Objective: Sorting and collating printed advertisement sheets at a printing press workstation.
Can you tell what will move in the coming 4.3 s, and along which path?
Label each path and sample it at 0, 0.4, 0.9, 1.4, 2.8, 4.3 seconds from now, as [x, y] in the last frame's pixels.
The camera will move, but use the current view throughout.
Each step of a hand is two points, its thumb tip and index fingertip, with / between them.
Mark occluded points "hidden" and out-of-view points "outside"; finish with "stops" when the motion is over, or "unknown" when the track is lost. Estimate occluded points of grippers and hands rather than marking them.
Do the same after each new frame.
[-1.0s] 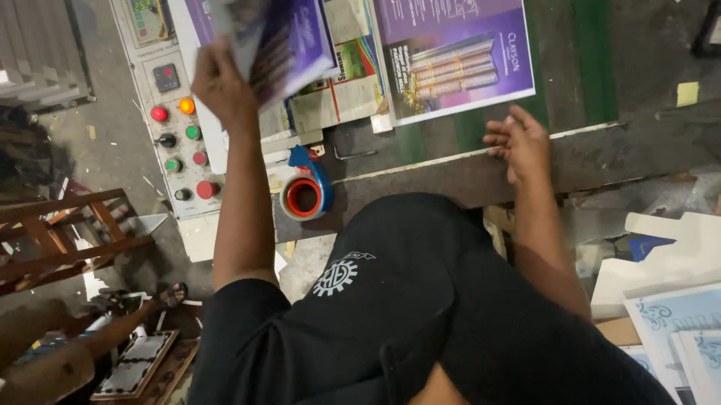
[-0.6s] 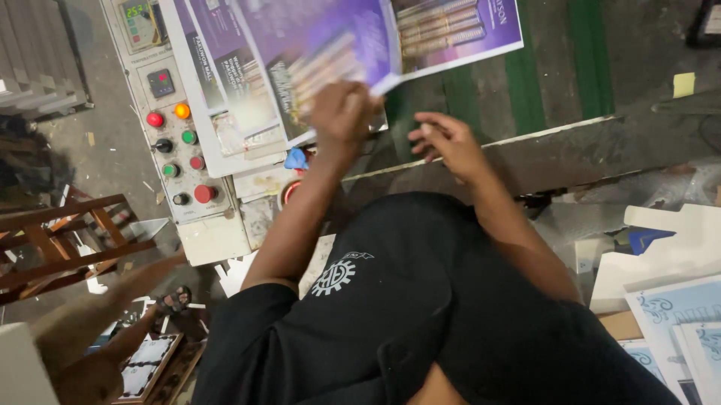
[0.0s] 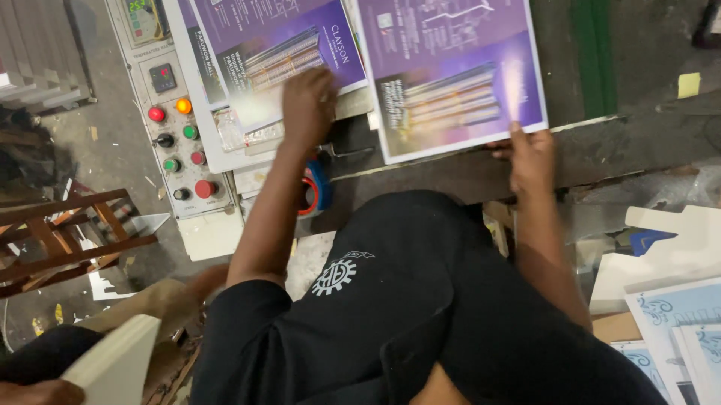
purple advertisement sheet: [451, 68] [485, 80] [468, 72] [454, 32] hidden hidden
purple advertisement sheet: [276, 43] [273, 40] [280, 31] [297, 44] [488, 81] [497, 17]
purple advertisement sheet: hidden hidden [210, 51] [210, 51] [272, 39] [386, 66]
left hand: [340, 93]/[336, 82] [312, 89]/[302, 74] [309, 65]/[305, 70] [346, 99]/[341, 93] [248, 25]/[249, 23] [372, 100]/[374, 92]
right hand: [510, 125]/[507, 120] [555, 139]/[548, 138] [527, 129]/[523, 124] [494, 118]/[494, 105] [544, 149]/[539, 143] [476, 119]/[468, 114]

